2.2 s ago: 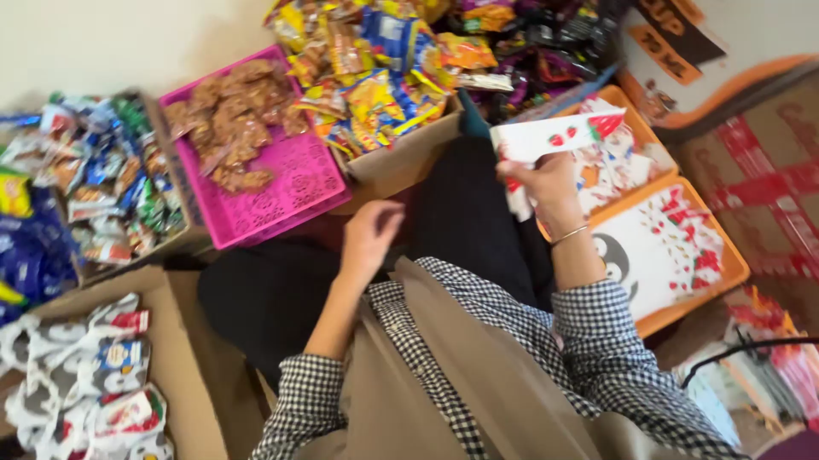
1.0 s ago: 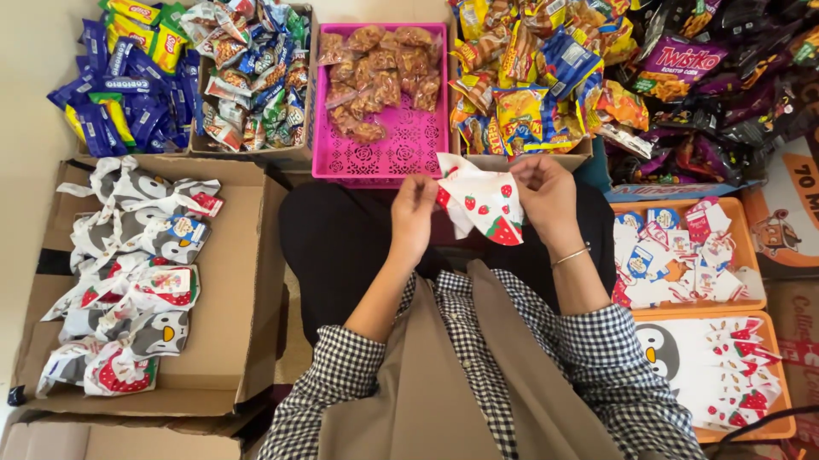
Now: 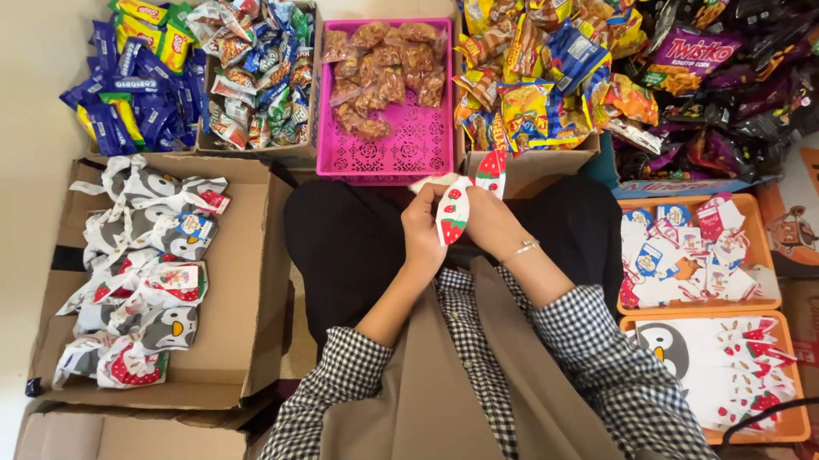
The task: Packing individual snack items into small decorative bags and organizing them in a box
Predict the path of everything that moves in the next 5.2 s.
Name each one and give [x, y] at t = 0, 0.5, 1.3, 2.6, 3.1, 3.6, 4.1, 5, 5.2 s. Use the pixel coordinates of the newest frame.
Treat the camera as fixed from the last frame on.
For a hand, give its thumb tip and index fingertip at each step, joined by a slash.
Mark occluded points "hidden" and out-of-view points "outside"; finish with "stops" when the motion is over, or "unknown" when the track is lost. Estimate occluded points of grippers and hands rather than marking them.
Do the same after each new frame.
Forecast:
white strawberry-print gift bag: [456, 208] [451, 210] [370, 144] [357, 139] [357, 153] [369, 162] [356, 174] [258, 161] [255, 153]
clear packet of brown snacks: [430, 89] [430, 89] [430, 89] [413, 59] [360, 119] hidden hidden hidden hidden
left hand: [459, 201]/[455, 198] [455, 208]/[449, 199] [335, 135]/[333, 135] [328, 133]/[325, 131] [354, 136]/[350, 131] [346, 150]/[343, 151] [369, 157]/[366, 154] [224, 146]/[221, 152] [224, 138]/[225, 140]
right hand: [455, 209]/[457, 209] [435, 208]/[445, 202] [426, 113]/[414, 106] [430, 54]/[433, 47] [367, 139]/[358, 139] [372, 201]/[364, 194] [379, 190]/[378, 194] [296, 125]/[291, 112] [292, 128]/[290, 112]

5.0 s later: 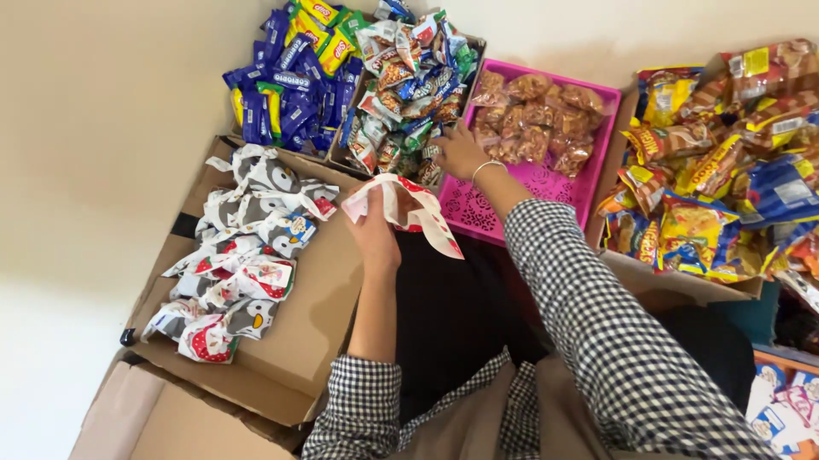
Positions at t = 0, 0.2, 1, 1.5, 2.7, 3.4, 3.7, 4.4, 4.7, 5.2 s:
white strawberry-print gift bag: [403, 207] [404, 201] [427, 203] [471, 236] [511, 261] [539, 265] [540, 278] [524, 246] [507, 246] [495, 217]
small blue snack pouch: hidden [437, 134] [476, 143] [481, 225] [538, 251] hidden hidden hidden [513, 228] [495, 199]
left hand: [377, 185]/[371, 188] [381, 178]/[380, 179] [415, 173]/[417, 176] [463, 202]/[466, 203] [511, 217]/[514, 223] [538, 254]/[551, 239] [535, 264]/[564, 245] [523, 226]/[531, 211] [485, 200]/[489, 186] [428, 202]/[413, 178]
right hand: [430, 159]/[428, 143] [424, 159]/[426, 140] [477, 162]/[516, 116] [488, 241]/[492, 216] [533, 265]/[563, 253] [556, 266]/[551, 242] [544, 259]/[550, 249] [520, 258]/[532, 254] [518, 282]/[535, 242] [529, 214]/[524, 210]

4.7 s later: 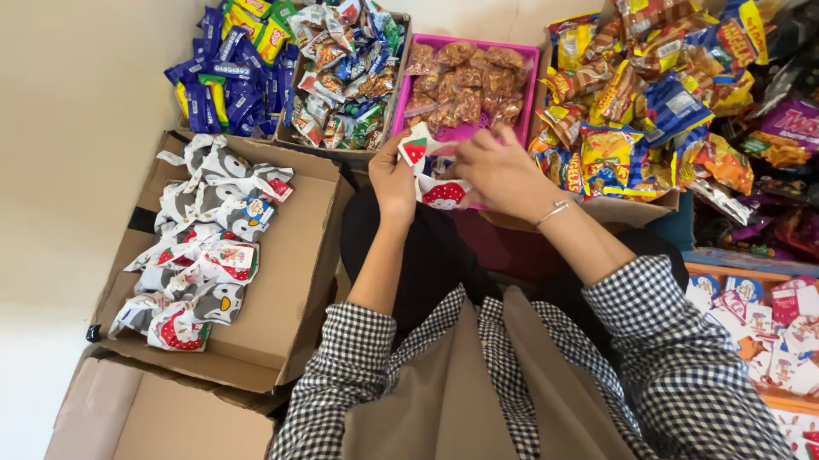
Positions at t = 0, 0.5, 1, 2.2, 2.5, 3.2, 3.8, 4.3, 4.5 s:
white strawberry-print gift bag: [439, 183] [430, 165] [378, 136] [232, 91] [244, 102] [264, 109] [370, 173] [434, 207] [464, 197]
small blue snack pouch: [442, 165] [427, 148] [384, 129] [244, 85] [254, 96] [265, 103] hidden hidden hidden
dark blue Goriorio biscuit packet: hidden hidden hidden hidden hidden [225, 67] [350, 144] [444, 189] [464, 199]
left hand: [414, 145]/[415, 131] [373, 167]/[358, 148] [275, 143]/[255, 130] [254, 126]/[252, 123] [263, 128]/[258, 122] [210, 86]/[207, 65] [359, 177]/[296, 134] [404, 168]/[399, 169] [449, 173]/[442, 174]
right hand: [450, 212]/[463, 175] [460, 157]/[454, 153] [412, 128]/[399, 125] [269, 81]/[252, 66] [279, 91]/[263, 79] [292, 94]/[277, 89] [375, 142]/[382, 138] [468, 195]/[477, 187] [481, 203]/[491, 198]

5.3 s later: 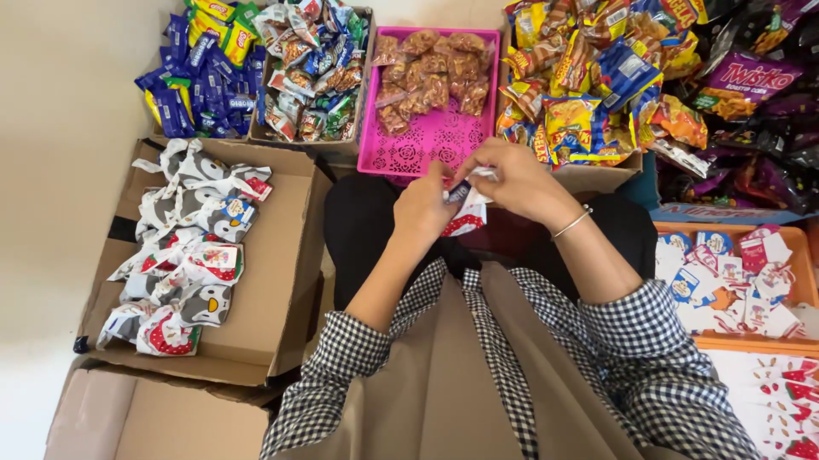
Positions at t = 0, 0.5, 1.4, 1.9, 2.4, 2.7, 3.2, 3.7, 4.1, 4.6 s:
white strawberry-print gift bag: [466, 211] [462, 190] [483, 173] [492, 193] [516, 197] [524, 200] [564, 217] [579, 232] [589, 240] [579, 240]
dark blue Goriorio biscuit packet: [458, 193] [459, 185] [481, 154] [489, 165] [498, 178] [513, 176] hidden hidden hidden hidden
left hand: [460, 203]/[450, 178] [444, 174]/[446, 164] [398, 110]/[397, 88] [481, 146]/[481, 141] [483, 122]/[498, 121] [501, 147]/[508, 138] [589, 212]/[577, 189] [604, 210]/[585, 216] [617, 218]/[605, 225] [605, 221]/[594, 224]
right hand: [469, 182]/[461, 176] [518, 157]/[515, 138] [511, 146]/[504, 142] [513, 153]/[508, 158] [531, 141]/[519, 162] [554, 137]/[540, 156] [608, 149]/[586, 167] [693, 276]/[700, 276] [656, 300]/[655, 292] [656, 303]/[657, 293]

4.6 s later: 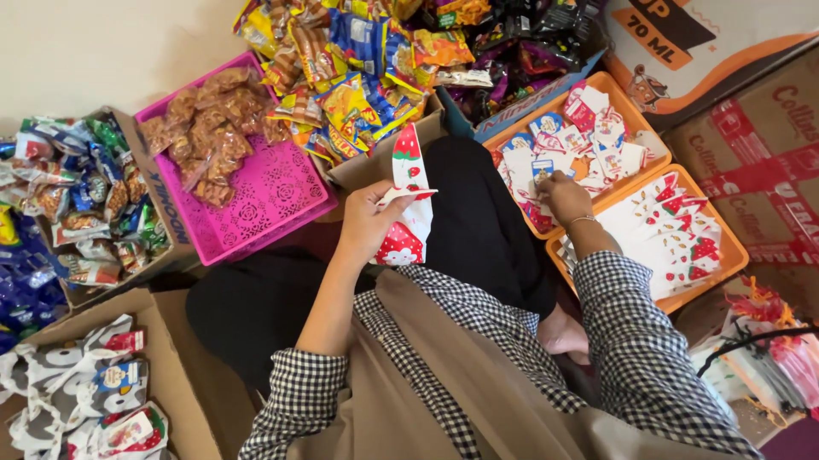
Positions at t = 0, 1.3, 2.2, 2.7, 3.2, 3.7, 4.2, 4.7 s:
white strawberry-print gift bag: [404, 225] [349, 228] [323, 245] [316, 249] [313, 250] [302, 243] [301, 257] [278, 247]
blue and white gift tag: [543, 171] [412, 141] [340, 234] [330, 247] [333, 247] [295, 259] hidden hidden
left hand: [413, 195]/[409, 202] [347, 206]/[343, 199] [322, 221]/[311, 201] [311, 225]/[308, 200] [306, 218]/[297, 196] [303, 210]/[284, 183] [321, 214]/[299, 182] [249, 204]/[256, 201]
right hand: [542, 201]/[538, 192] [427, 87]/[442, 81] [339, 184]/[329, 154] [325, 200]/[303, 163] [337, 199]/[323, 184] [309, 194]/[284, 174] [284, 195]/[279, 175] [306, 242]/[285, 206]

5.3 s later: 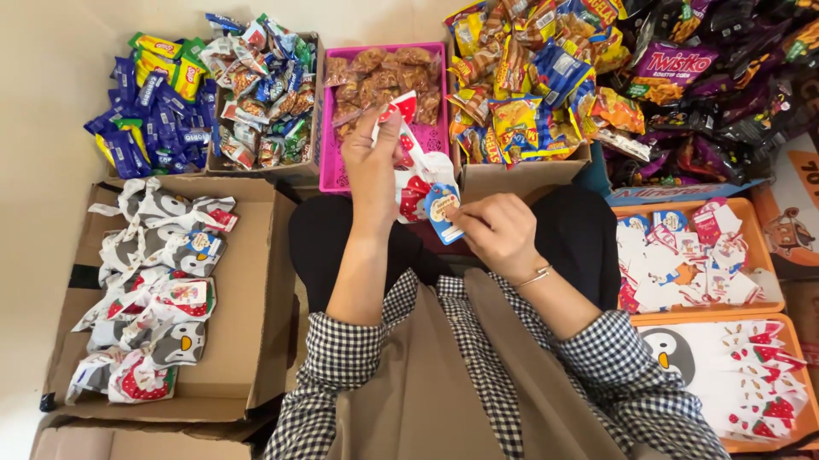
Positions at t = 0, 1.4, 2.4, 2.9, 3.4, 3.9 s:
white strawberry-print gift bag: [420, 183] [441, 203] [449, 222] [443, 214] [442, 212] [427, 201]
blue and white gift tag: [444, 213] [466, 212] [478, 230] [468, 221] [465, 222] [459, 230]
left hand: [396, 111]/[405, 110] [423, 167]/[438, 176] [464, 207]/[432, 211] [435, 190]/[423, 181] [425, 164]/[428, 164] [382, 128]/[381, 136]
right hand: [452, 219]/[455, 221] [461, 158]/[453, 164] [454, 163]/[458, 171] [444, 200]/[455, 167] [447, 188]/[438, 183] [465, 215]/[458, 213]

